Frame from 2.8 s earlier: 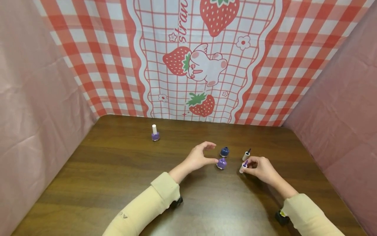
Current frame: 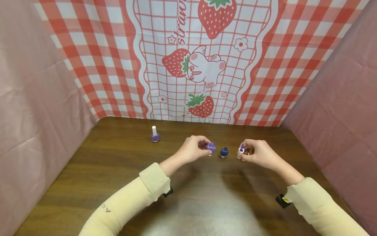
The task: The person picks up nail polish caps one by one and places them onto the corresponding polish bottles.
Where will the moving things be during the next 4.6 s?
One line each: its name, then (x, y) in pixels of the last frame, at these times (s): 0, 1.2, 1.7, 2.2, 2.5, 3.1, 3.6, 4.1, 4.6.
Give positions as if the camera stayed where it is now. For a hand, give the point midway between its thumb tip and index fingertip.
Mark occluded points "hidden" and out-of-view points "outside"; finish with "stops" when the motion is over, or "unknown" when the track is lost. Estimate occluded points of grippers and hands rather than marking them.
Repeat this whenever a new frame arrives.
purple nail polish bottle: (210, 148) (197, 141) (194, 147) (193, 150) (193, 151) (193, 152) (192, 152) (193, 153) (195, 154)
white cap with purple brush: (240, 153) (232, 130) (223, 132) (221, 138) (221, 141) (220, 143) (220, 143) stops
left hand: (215, 148) (200, 142) (198, 147) (197, 148) (197, 150) (199, 151) (199, 152) (200, 152) (202, 153)
right hand: (242, 154) (234, 133) (227, 134) (224, 139) (223, 142) (222, 146) (222, 146) (220, 146) (218, 147)

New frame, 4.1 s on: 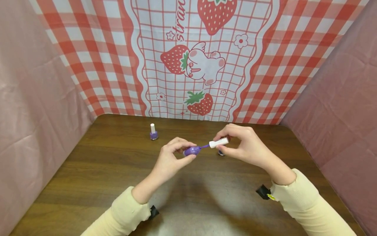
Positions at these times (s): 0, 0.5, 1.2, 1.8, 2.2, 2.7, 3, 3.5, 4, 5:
purple nail polish bottle: (191, 151) (194, 152) (196, 152) (201, 153) (202, 153) (204, 154) (202, 153) stops
white cap with purple brush: (219, 142) (217, 143) (213, 143) (211, 144) (209, 143) (207, 141) (206, 140) (205, 138) stops
left hand: (199, 151) (201, 152) (203, 151) (206, 152) (207, 152) (207, 151) (206, 150) stops
right hand: (220, 145) (217, 146) (214, 146) (212, 146) (210, 144) (209, 143) (207, 142) (205, 141) (204, 140) (205, 135)

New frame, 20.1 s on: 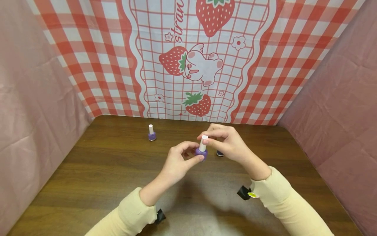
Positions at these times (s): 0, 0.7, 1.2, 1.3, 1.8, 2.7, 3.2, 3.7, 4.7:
purple nail polish bottle: (201, 154) (200, 153) (196, 151) (195, 150) (180, 145) (151, 142) (142, 142) (138, 143) (140, 146)
white cap with purple brush: (204, 143) (202, 142) (197, 141) (195, 141) (180, 137) (150, 135) (141, 135) (137, 136) (138, 138)
left hand: (206, 151) (205, 151) (201, 149) (199, 148) (184, 143) (156, 141) (146, 140) (142, 141) (143, 143)
right hand: (204, 140) (202, 139) (210, 133) (215, 132) (240, 125) (259, 131) (258, 139) (252, 147) (245, 154)

